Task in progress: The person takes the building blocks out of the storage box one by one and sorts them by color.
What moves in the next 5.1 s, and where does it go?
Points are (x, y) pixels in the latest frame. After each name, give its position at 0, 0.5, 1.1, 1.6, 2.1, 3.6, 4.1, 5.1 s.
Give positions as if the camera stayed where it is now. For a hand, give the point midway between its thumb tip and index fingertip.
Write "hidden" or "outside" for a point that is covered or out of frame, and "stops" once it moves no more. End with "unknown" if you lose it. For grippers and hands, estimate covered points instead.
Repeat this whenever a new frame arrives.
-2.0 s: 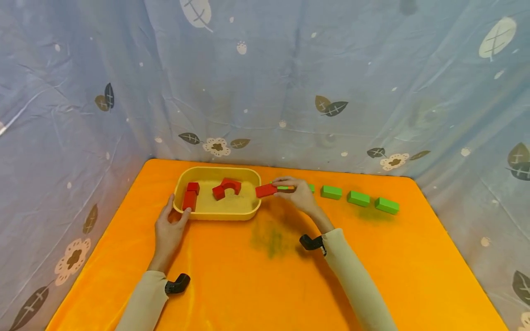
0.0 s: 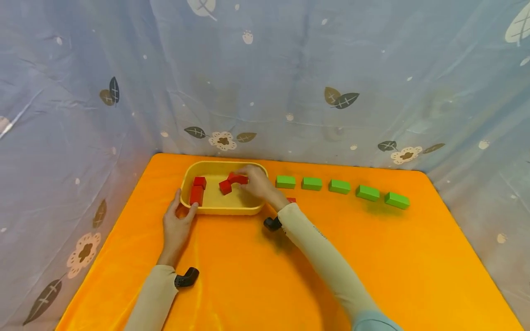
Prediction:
red arch block: (237, 178) (235, 178) (238, 180) (255, 186) (294, 189) (315, 203) stops
right hand: (238, 181) (238, 186) (242, 183) (259, 185) (302, 191) (278, 180) (223, 186) (228, 185)

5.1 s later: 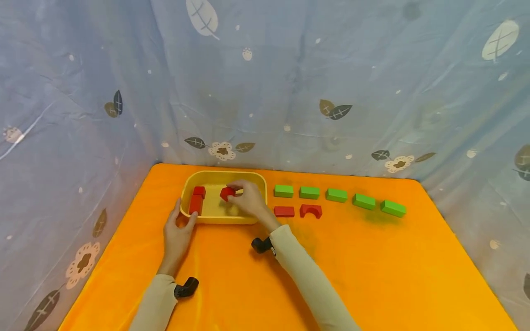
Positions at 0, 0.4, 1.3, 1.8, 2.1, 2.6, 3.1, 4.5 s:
small red cube: (227, 194) (250, 199) (321, 206) (333, 212) stops
right hand: (227, 193) (251, 198) (325, 206) (337, 212) (340, 211) (341, 211) (324, 200) (198, 201)

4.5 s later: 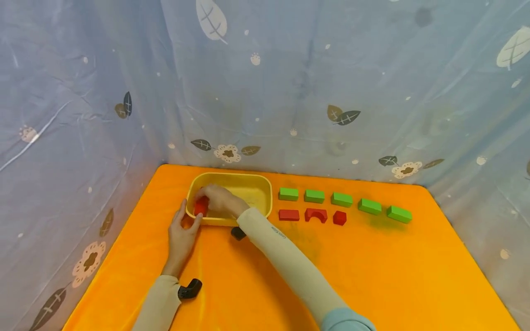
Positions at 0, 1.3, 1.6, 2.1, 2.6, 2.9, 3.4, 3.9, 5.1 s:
thick red rectangular block: (201, 207) (249, 204) (269, 199) (319, 200) (362, 214) (367, 223) stops
right hand: (202, 203) (253, 202) (276, 197) (328, 199) (370, 214) (376, 224) (378, 221) (354, 205) (230, 198)

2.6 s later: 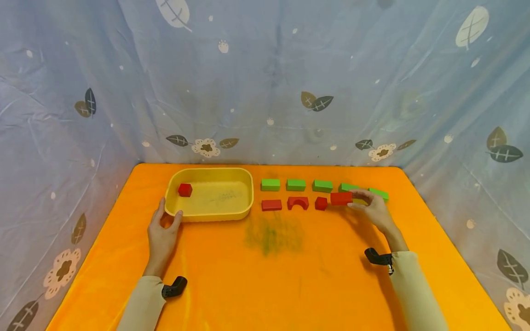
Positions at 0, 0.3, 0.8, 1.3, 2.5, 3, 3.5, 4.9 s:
right hand: (349, 198) (355, 207) (356, 205) (333, 191) (209, 193) (187, 190) (186, 190) unknown

